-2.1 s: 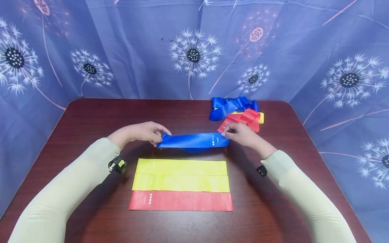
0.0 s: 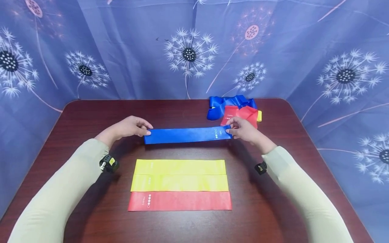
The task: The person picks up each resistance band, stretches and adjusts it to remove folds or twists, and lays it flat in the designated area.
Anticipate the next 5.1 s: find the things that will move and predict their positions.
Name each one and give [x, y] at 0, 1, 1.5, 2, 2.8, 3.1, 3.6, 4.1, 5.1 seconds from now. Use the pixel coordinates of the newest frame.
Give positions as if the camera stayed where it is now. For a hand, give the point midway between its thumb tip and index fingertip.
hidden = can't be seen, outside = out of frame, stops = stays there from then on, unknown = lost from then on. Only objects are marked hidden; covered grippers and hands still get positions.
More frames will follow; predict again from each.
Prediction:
blue resistance band: [188, 135] [190, 134] [188, 133] [186, 131] [184, 133] [184, 136] [183, 140] [183, 145] [183, 150]
left hand: [153, 131] [155, 139] [152, 133] [148, 128] [145, 130] [144, 134] [145, 138] [145, 143] [146, 147]
right hand: [228, 129] [231, 123] [229, 128] [228, 128] [228, 132] [228, 135] [227, 138] [226, 142] [225, 145]

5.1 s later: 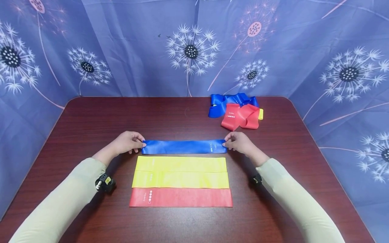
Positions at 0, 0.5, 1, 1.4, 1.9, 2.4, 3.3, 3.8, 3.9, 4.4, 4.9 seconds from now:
left hand: [147, 145] [147, 146] [145, 146] [144, 146] [143, 147] [143, 147] [144, 147] [143, 148] [143, 147] [144, 143] [147, 137]
right hand: [226, 143] [226, 144] [224, 146] [223, 147] [223, 149] [223, 149] [223, 148] [223, 149] [223, 149] [225, 144] [229, 134]

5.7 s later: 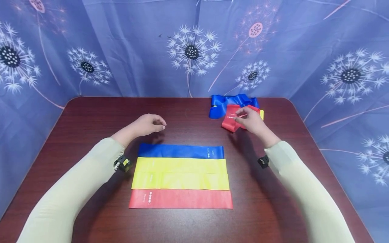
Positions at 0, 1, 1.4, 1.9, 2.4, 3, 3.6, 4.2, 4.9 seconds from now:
red resistance band: [236, 117] [236, 117] [236, 118] [236, 118] [237, 120] [231, 114] [230, 98] [214, 97] [218, 109]
left hand: [166, 126] [185, 125] [190, 125] [195, 124] [197, 118] [201, 110] [202, 107] [206, 116] [189, 128]
right hand: [238, 116] [241, 110] [240, 107] [238, 109] [240, 106] [239, 91] [249, 62] [234, 62] [252, 73]

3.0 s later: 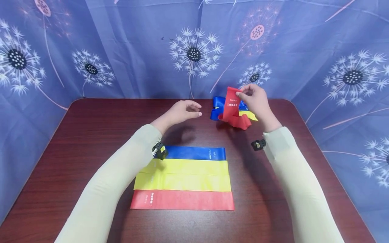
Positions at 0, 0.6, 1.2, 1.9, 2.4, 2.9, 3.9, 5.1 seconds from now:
red resistance band: [232, 115] [232, 99] [216, 97] [219, 108] [212, 109] [204, 107] [193, 107] [185, 129]
left hand: [202, 111] [203, 108] [208, 117] [191, 129] [176, 122] [166, 110] [154, 101] [151, 123]
right hand: [241, 93] [251, 63] [235, 64] [254, 75] [255, 87] [248, 94] [238, 105] [228, 128]

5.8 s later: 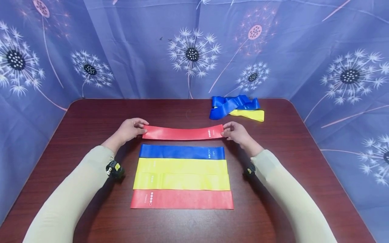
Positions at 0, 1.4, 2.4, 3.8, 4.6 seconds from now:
left hand: [150, 128] [148, 135] [149, 135] [154, 115] [166, 108]
right hand: [225, 130] [222, 139] [222, 138] [242, 109] [247, 103]

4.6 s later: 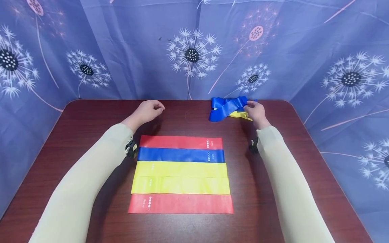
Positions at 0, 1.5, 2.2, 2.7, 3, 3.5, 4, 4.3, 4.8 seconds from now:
blue resistance band: [227, 108] [226, 108] [225, 108] [218, 103] [218, 99] [215, 94] [217, 92] [217, 91] [201, 101]
left hand: [165, 109] [204, 113] [214, 99] [214, 92] [215, 93] [213, 95] [206, 113] [199, 110] [179, 112]
right hand: [247, 104] [247, 102] [242, 87] [235, 79] [231, 74] [227, 67] [237, 57] [247, 60] [247, 80]

